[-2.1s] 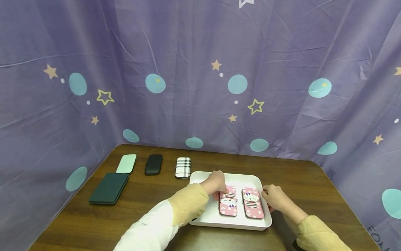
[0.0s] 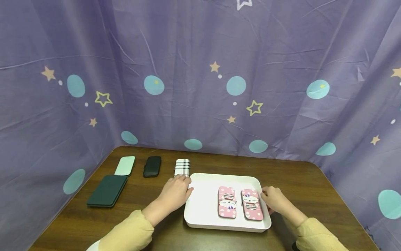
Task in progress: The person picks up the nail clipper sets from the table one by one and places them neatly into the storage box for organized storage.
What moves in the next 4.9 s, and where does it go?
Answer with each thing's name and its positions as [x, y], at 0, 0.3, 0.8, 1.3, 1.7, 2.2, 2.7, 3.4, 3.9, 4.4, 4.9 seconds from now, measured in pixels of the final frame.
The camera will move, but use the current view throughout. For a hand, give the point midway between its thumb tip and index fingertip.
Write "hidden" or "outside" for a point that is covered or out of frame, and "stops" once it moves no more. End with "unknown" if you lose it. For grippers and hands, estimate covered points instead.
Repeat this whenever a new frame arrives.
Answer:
left hand: [187, 186] [173, 185] [155, 184] [135, 177] [123, 176] [110, 178] [107, 177] [110, 179] [105, 179] [103, 183] [105, 183]

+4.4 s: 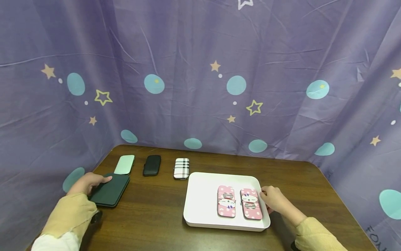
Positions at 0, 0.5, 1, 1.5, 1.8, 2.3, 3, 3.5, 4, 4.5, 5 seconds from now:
large dark green nail clipper case: [110, 190] [110, 189] [119, 184] [128, 178] [135, 172] [145, 166] [163, 165] [179, 171] [189, 179] [197, 185] [200, 191]

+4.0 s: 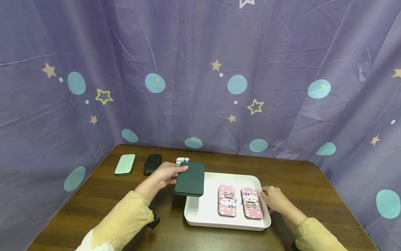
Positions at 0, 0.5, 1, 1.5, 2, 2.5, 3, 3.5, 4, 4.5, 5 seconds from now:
large dark green nail clipper case: [190, 179] [199, 186] [201, 192] [203, 192] [205, 193] [204, 194] [204, 195] stops
left hand: [182, 169] [191, 175] [195, 179] [197, 180] [198, 179] [198, 184] stops

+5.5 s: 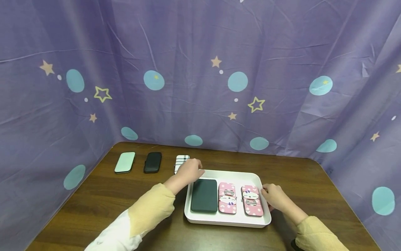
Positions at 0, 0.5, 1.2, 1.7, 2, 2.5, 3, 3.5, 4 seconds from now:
left hand: [198, 170] [185, 162] [178, 159] stops

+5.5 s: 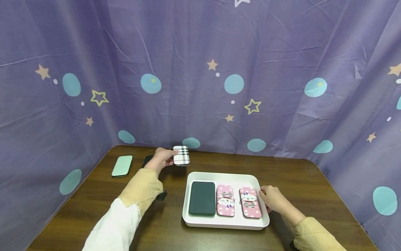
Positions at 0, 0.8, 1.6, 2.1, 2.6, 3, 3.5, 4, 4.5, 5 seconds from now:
white plaid nail clipper case: [181, 155] [192, 154] [206, 164] [220, 173] [228, 181] [235, 185] [243, 192] [248, 195] [251, 198] [252, 198]
left hand: [172, 153] [183, 152] [197, 159] [211, 168] [221, 176] [227, 181] [234, 188] [239, 191] [242, 193] [242, 193]

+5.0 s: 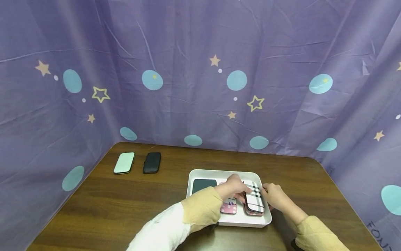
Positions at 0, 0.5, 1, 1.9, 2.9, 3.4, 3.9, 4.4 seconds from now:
left hand: [244, 191] [244, 192] [243, 193] [235, 193] [220, 187] [202, 179] [183, 168] [167, 160]

